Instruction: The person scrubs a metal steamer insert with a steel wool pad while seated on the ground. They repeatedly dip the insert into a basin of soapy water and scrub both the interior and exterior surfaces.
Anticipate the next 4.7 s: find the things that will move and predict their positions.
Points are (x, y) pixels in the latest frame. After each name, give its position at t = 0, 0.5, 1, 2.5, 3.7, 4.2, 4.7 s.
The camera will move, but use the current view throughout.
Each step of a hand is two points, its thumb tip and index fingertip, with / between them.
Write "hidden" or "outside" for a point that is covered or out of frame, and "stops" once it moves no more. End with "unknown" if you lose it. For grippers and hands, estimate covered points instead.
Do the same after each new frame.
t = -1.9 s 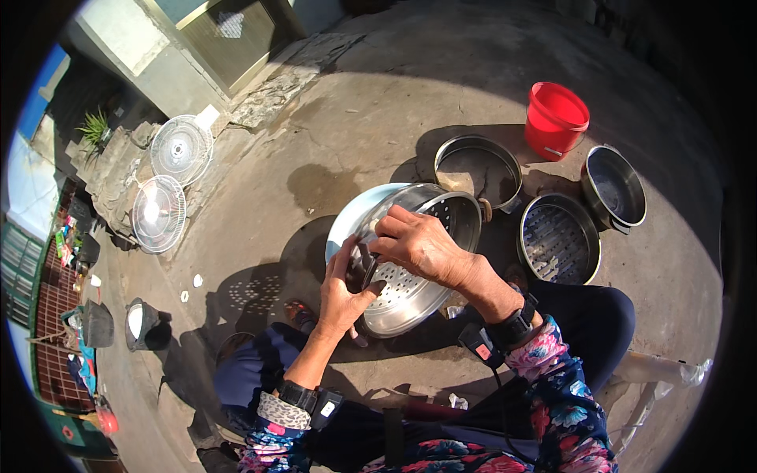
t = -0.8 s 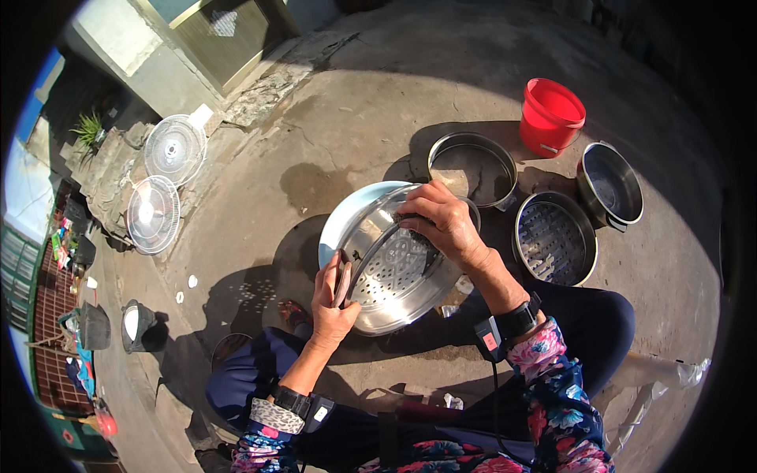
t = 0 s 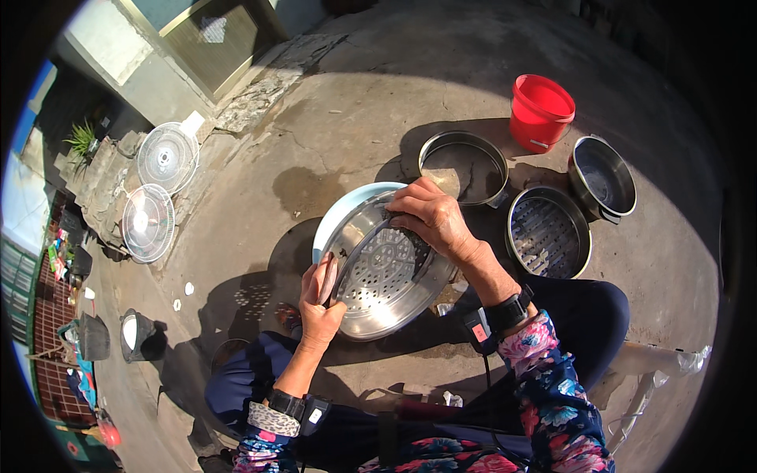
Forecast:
steel wool pad: (396, 216) (396, 213) (450, 216) (414, 209) (383, 245) (446, 207) (457, 211)
left hand: (335, 300)/(334, 258) (327, 304)/(325, 262) (319, 302)/(310, 262) (324, 304)/(322, 262) (354, 300)/(325, 251) (354, 299)/(324, 253) (346, 300)/(317, 251)
right hand: (395, 230)/(389, 212) (399, 228)/(396, 211) (437, 220)/(440, 208) (414, 222)/(413, 204) (392, 253)/(384, 235) (434, 221)/(435, 197) (438, 217)/(442, 201)

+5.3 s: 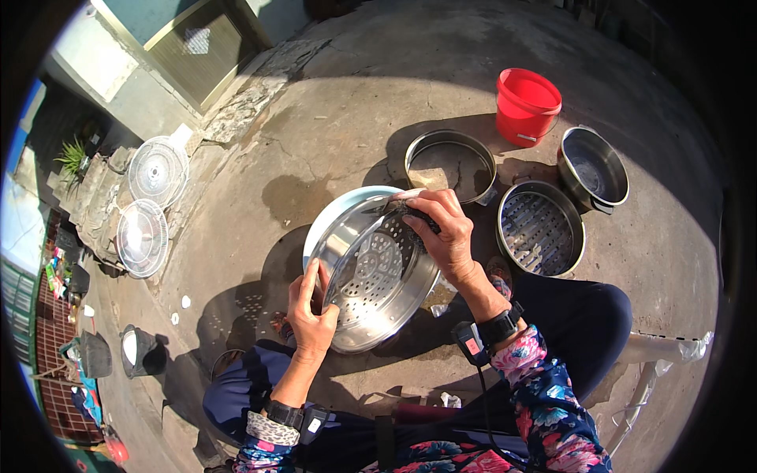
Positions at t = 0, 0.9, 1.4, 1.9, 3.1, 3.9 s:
perforated metal steamer insert: (375, 272) (361, 279) (366, 287) (366, 287) (366, 281) (378, 266)
steel wool pad: (415, 214) (406, 214) (350, 277) (332, 287) (382, 224) (377, 235)
right hand: (410, 219)/(416, 202) (401, 228)/(399, 208) (363, 283)/(347, 267) (357, 290)/(344, 276) (381, 238)/(374, 217) (375, 243)/(367, 225)

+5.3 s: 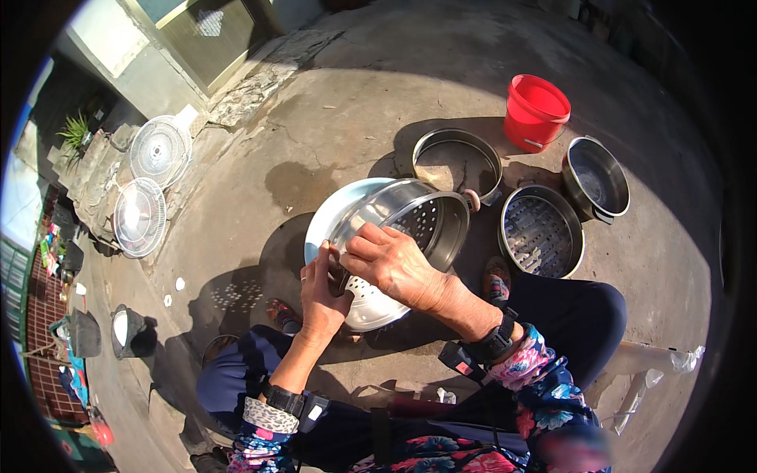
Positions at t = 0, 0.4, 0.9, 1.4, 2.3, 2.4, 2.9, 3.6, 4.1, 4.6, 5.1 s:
perforated metal steamer insert: (393, 248) (397, 249) (393, 249) (391, 249) (392, 261) (392, 261) (391, 259) (382, 273) stops
steel wool pad: (338, 264) (383, 227) (340, 280) (339, 280) (377, 241) (381, 237) (443, 200) (360, 244) (365, 236) (358, 239) (359, 242)
left hand: (344, 289)/(323, 242) (354, 293)/(323, 246) (350, 291)/(329, 241) (348, 288)/(330, 240) (360, 288)/(333, 237) (360, 285)/(331, 237) (331, 304)/(314, 239) (329, 296)/(332, 255) (331, 293)/(331, 253) stops
right hand: (361, 275)/(353, 263) (393, 238)/(387, 219) (363, 275)/(351, 261) (361, 274)/(354, 262) (388, 251)/(378, 232) (390, 248)/(382, 228) (427, 206)/(431, 187) (378, 251)/(373, 234) (378, 246)/(372, 227) (362, 261)/(355, 236) (358, 264)/(352, 240)

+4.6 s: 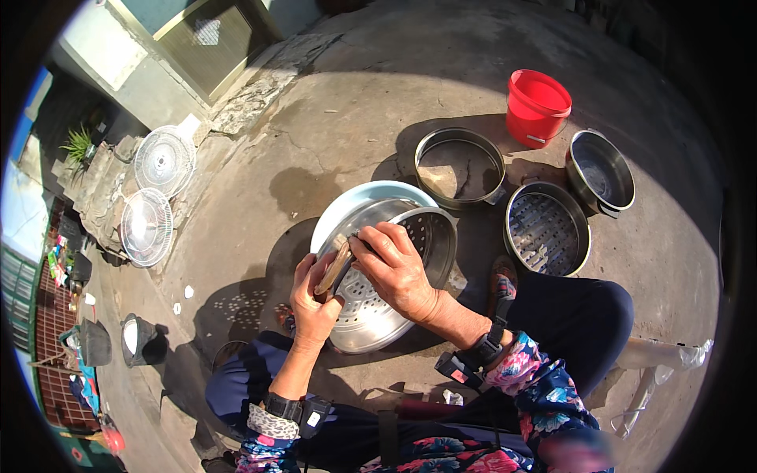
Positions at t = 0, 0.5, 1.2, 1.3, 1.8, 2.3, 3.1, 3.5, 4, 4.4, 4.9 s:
perforated metal steamer insert: (381, 274) (381, 274) (366, 268) (356, 265) (304, 254) (302, 257) (304, 246) (322, 245) (349, 245) (380, 237) (356, 246)
steel wool pad: (358, 245) (359, 248) (418, 217) (435, 219) (422, 255) (408, 268) (411, 257) stops
left hand: (335, 294)/(329, 256) (334, 297)/(330, 256) (312, 295)/(296, 260) (303, 296)/(286, 261) (264, 302)/(238, 273) (262, 307)/(234, 281) (272, 302)/(236, 274) (293, 295)/(263, 265) (320, 279)/(313, 249) (351, 261)/(356, 232) (320, 237)/(309, 213)
right hand: (363, 266)/(354, 242) (359, 269)/(351, 247) (411, 223)/(414, 208) (428, 210)/(432, 197) (417, 249)/(418, 238) (409, 287)/(399, 270) (417, 259)/(413, 242) (416, 266)/(413, 249) (414, 268)/(412, 250) (414, 270)/(411, 251) (417, 267)/(417, 246)

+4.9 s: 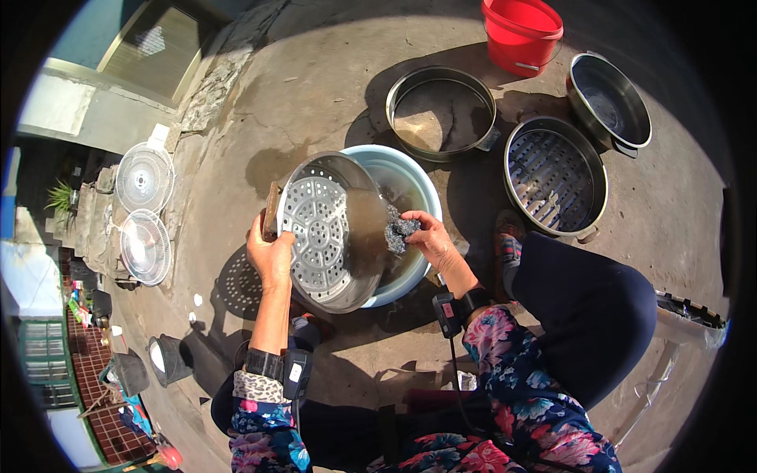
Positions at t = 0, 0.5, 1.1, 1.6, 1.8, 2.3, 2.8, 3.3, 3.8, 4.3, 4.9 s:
perforated metal steamer insert: (331, 232) (311, 256) (360, 248) (378, 224) (383, 216) (404, 200) (375, 205) (334, 200) (311, 201) (314, 188) (320, 196)
steel wool pad: (400, 232) (401, 230) (413, 190) (385, 176) (367, 180) (384, 200) (418, 204) (425, 215) (424, 224) (420, 230) (419, 235)
left hand: (289, 233)/(273, 209) (259, 262)/(246, 247) (310, 274)/(312, 278) (339, 258)/(354, 260) (347, 256)/(362, 253) (384, 256)/(384, 252) (371, 261)/(360, 259) (317, 254)/(294, 252) (287, 268)/(244, 261) (258, 260)/(236, 250) (251, 266)/(221, 258)
right hand: (408, 240)/(403, 215) (414, 234)/(409, 213) (419, 195)/(417, 172) (386, 189)/(385, 163) (372, 193)/(365, 169) (396, 212)/(383, 191) (422, 212)/(422, 191) (424, 221)/(430, 203) (424, 228)/(431, 211) (418, 233)/(426, 215) (415, 240)/(422, 222)

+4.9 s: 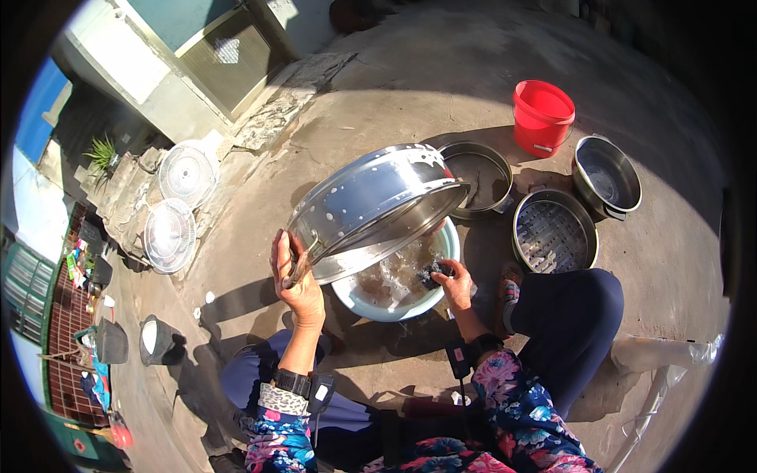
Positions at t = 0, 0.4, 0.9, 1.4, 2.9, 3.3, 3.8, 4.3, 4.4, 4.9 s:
perforated metal steamer insert: (375, 210) (389, 229) (400, 241) (399, 256) (384, 243) (379, 240) (374, 243) (367, 252) stops
steel wool pad: (435, 273) (436, 278) (435, 283) (430, 276) (415, 243) (381, 237) (372, 248) (398, 233) (380, 239) (369, 272)
left hand: (303, 251)/(284, 235) (325, 255)/(314, 241) (337, 257)/(330, 245) (353, 268)/(352, 252) (360, 264)/(355, 253) (369, 268)/(368, 258) (377, 276)/(368, 265) (371, 279)/(362, 271) (373, 279)/(364, 270) (366, 279)/(363, 271)
right hand: (431, 276)/(440, 263) (432, 280)/(439, 266) (433, 284)/(439, 271) (427, 278)/(433, 265) (416, 249)/(420, 232) (378, 250)/(382, 235) (365, 248)/(376, 223) (387, 232)/(395, 214) (371, 237)/(378, 218) (368, 282)/(365, 258)

